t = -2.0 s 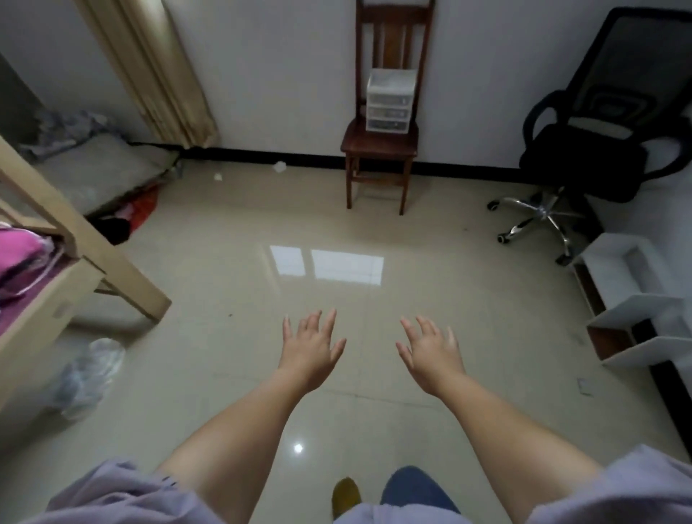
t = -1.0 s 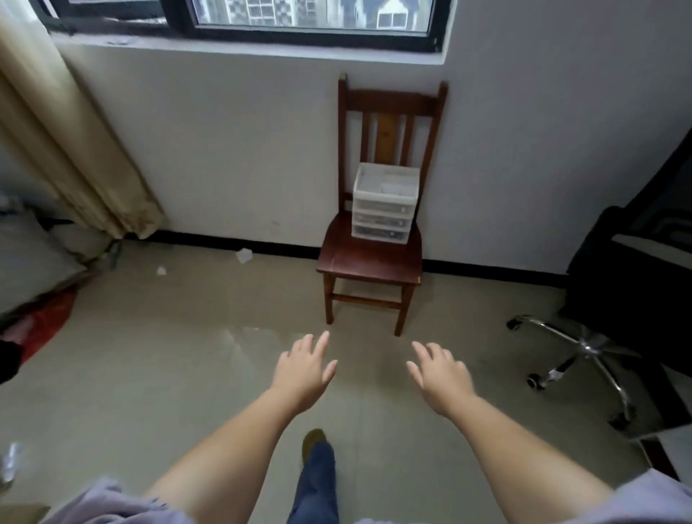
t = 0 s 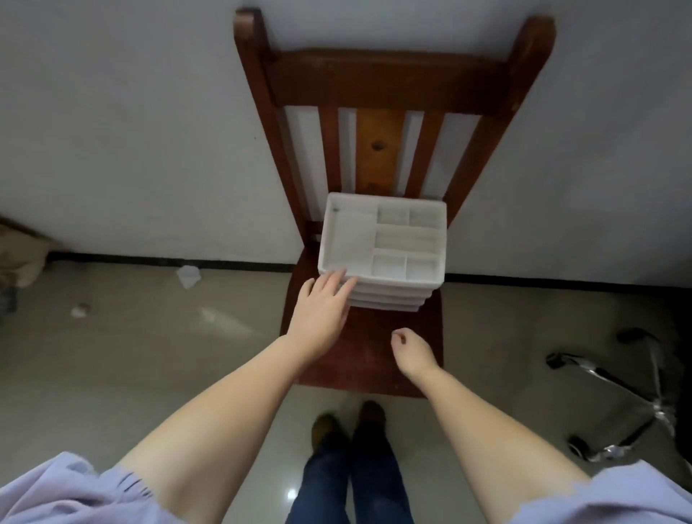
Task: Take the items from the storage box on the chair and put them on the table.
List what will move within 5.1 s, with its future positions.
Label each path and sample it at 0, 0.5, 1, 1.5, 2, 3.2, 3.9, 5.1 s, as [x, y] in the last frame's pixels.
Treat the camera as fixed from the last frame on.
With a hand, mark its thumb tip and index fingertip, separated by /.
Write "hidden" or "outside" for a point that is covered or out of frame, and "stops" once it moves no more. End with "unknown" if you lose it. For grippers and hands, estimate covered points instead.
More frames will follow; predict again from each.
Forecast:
translucent plastic middle drawer: [384, 299] [385, 299] [378, 315] [373, 324] [373, 324] [376, 295] [366, 307] hidden
clear pale eyeshadow palette: hidden hidden [352, 301] [352, 301] [353, 311] [349, 316] [207, 392] hidden
silver mirrored square compact: hidden hidden [387, 300] [387, 300] [386, 307] [386, 315] [260, 356] hidden
left hand: [343, 305]/[352, 276] [357, 272]/[353, 277] [361, 273]/[357, 276] [346, 319]/[355, 308] [340, 322]/[364, 292] [356, 334]/[353, 287] [240, 392]/[206, 355] unknown
right hand: [395, 336]/[393, 333] [376, 296]/[373, 289] [373, 343]/[370, 330] [385, 354]/[376, 358] [392, 330]/[387, 301] [381, 331]/[391, 291] [286, 365]/[262, 315] unknown

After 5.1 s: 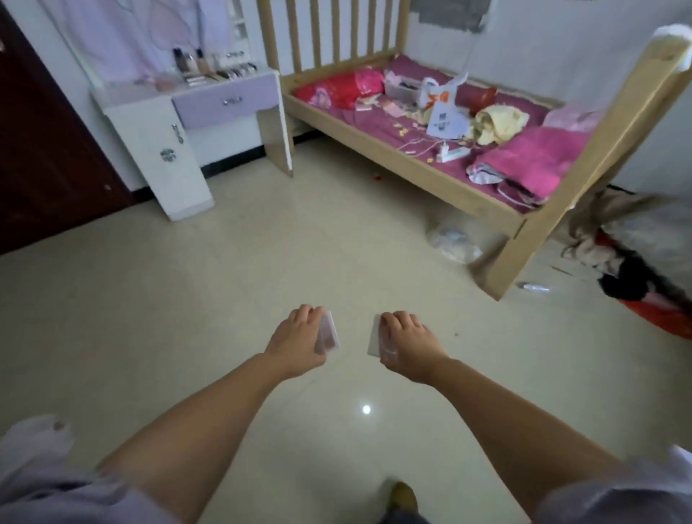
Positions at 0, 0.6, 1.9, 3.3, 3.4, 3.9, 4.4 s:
clear pale eyeshadow palette: [327, 333] [251, 215] [190, 90] [184, 80] [184, 80] [184, 80] hidden
silver mirrored square compact: [382, 337] [295, 207] [217, 90] [203, 83] [203, 83] [203, 83] hidden
left hand: [322, 346]/[322, 311] [253, 226]/[245, 210] [194, 95]/[185, 87] [187, 73]/[184, 70] [186, 65]/[183, 60] [210, 59]/[215, 55] [218, 101]/[233, 101]
right hand: [379, 356]/[383, 314] [300, 217]/[296, 201] [220, 94]/[216, 85] [198, 71]/[197, 68] [199, 62]/[199, 58] [224, 68]/[234, 65] [222, 113]/[236, 114]

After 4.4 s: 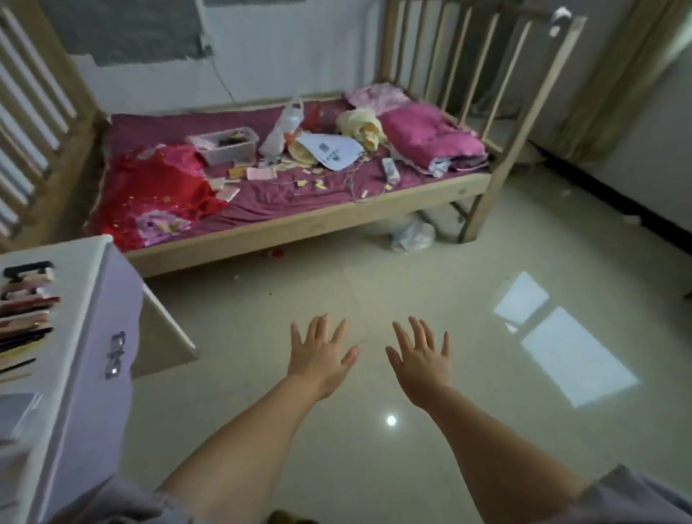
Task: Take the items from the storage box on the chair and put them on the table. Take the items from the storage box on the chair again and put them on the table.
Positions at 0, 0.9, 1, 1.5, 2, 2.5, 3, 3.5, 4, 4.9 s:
left hand: [355, 342]/[342, 315] outside outside outside outside outside outside outside outside outside
right hand: [387, 346]/[395, 320] outside outside outside outside outside outside outside outside outside

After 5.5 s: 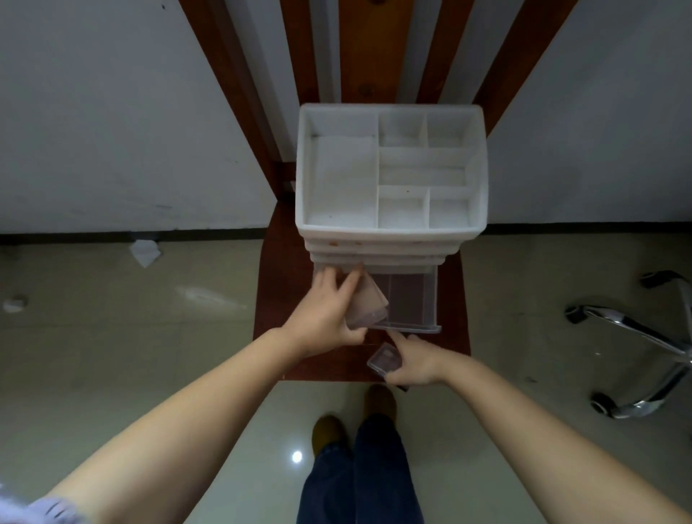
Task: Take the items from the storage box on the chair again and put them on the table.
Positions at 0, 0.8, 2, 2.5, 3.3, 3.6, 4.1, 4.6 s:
translucent plastic bottom drawer: [378, 299] [377, 270] hidden hidden hidden hidden hidden hidden
tan eyeshadow palette: [363, 299] [362, 312] outside hidden hidden hidden hidden hidden
black nine-pan eyeshadow palette: [386, 362] [406, 300] outside hidden hidden hidden hidden hidden
right hand: [382, 379]/[384, 325] [406, 325]/[402, 266] outside unknown

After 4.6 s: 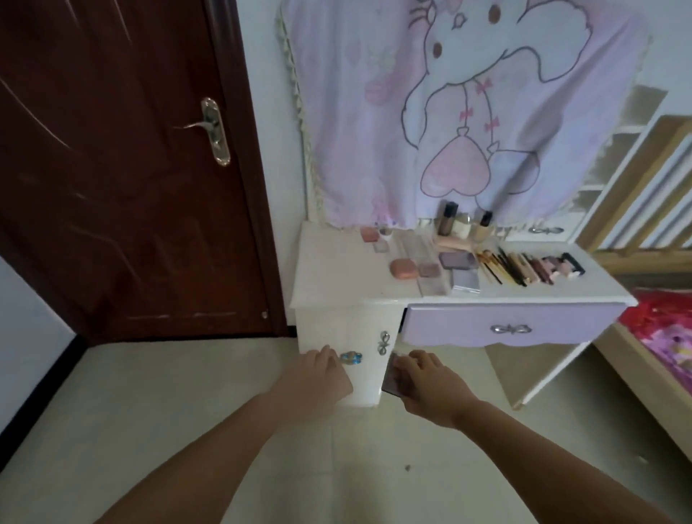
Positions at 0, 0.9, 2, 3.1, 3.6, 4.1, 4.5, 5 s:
tan eyeshadow palette: [335, 381] [344, 263] [327, 224] [316, 234] stops
black nine-pan eyeshadow palette: [397, 376] [364, 266] [372, 274] [372, 274] [372, 274] [363, 267] [349, 234] [317, 249]
left hand: [338, 403]/[328, 338] [341, 272]/[349, 246] [320, 217]/[338, 222] [303, 223]/[305, 231] [305, 229]/[307, 230] [353, 255]/[359, 259] [340, 222]/[355, 232] [308, 238]/[320, 242]
right hand: [403, 395]/[397, 359] [366, 271]/[364, 256] [324, 231]/[323, 213] [327, 225]/[324, 228] [346, 227]/[344, 229] [361, 266]/[360, 255] [345, 233]/[345, 222] [329, 222]/[325, 229]

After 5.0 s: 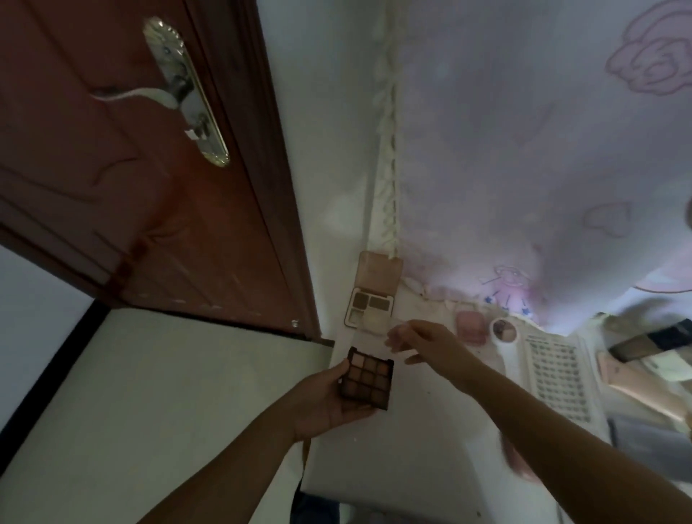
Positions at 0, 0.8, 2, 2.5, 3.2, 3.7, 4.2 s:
black nine-pan eyeshadow palette: [368, 379] [361, 364] stops
pink rounded powder compact: [518, 460] [518, 460] [432, 412] [360, 441] [346, 433] stops
left hand: [353, 360]/[376, 368] [338, 346]/[349, 355] [420, 385]/[449, 395] [342, 430]/[363, 439] [340, 429]/[348, 435] [552, 507]/[555, 506] [557, 460]/[587, 484]
right hand: [401, 326]/[390, 337] [397, 324]/[398, 321] [434, 440]/[439, 396] [378, 374]/[372, 387] [410, 392]/[404, 378] outside/[578, 498] outside/[568, 461]

